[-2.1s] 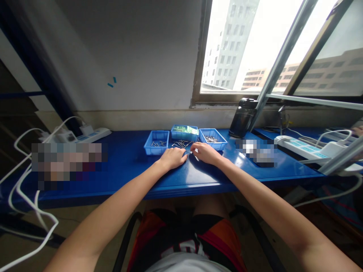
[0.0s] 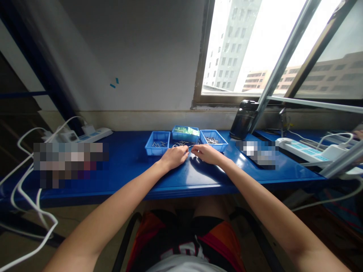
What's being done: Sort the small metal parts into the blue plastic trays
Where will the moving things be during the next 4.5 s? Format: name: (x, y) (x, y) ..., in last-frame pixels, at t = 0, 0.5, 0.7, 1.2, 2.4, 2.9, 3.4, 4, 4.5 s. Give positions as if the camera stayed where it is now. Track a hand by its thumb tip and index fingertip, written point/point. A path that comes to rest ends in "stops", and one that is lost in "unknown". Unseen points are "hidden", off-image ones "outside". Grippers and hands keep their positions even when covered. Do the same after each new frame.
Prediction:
right hand: (193, 152)/(191, 155) (192, 154)/(193, 158) (193, 153)/(190, 154) (192, 154)/(190, 154) (178, 221)/(165, 214) unknown

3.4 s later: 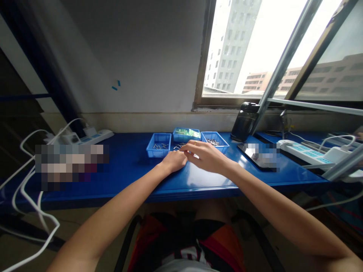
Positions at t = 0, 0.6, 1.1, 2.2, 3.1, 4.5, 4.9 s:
right hand: (187, 157)/(180, 154) (194, 156)/(192, 157) (193, 155)/(191, 156) (196, 155)/(195, 157) stops

